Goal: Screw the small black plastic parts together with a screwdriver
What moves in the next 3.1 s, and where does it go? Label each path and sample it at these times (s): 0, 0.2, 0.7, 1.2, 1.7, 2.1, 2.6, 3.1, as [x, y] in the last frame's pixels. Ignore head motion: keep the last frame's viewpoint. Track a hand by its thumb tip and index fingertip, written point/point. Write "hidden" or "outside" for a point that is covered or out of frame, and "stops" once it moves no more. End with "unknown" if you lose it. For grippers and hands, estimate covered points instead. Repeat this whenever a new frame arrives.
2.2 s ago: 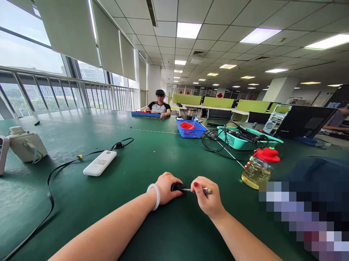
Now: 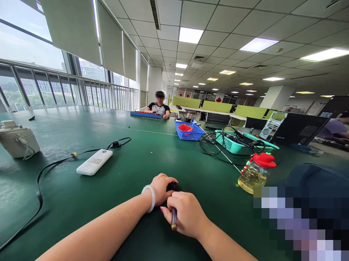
small screwdriver with gold cap: [174, 213] [174, 213] [174, 214] [174, 213] [174, 213] [174, 213] [174, 213] [180, 206]
right hand: [166, 207]/[172, 214] [165, 207]/[171, 213] [166, 207]/[172, 214] [165, 207]/[172, 214] [165, 207]/[172, 214] [165, 207]/[171, 214] [166, 205]/[172, 213] [172, 196]/[176, 207]

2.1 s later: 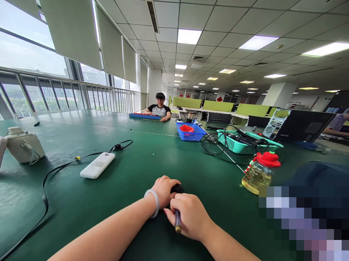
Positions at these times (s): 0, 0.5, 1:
small screwdriver with gold cap: [177, 215] [178, 215] [183, 209]
right hand: [169, 209]/[175, 216] [170, 207]/[176, 216] [175, 198]/[180, 209]

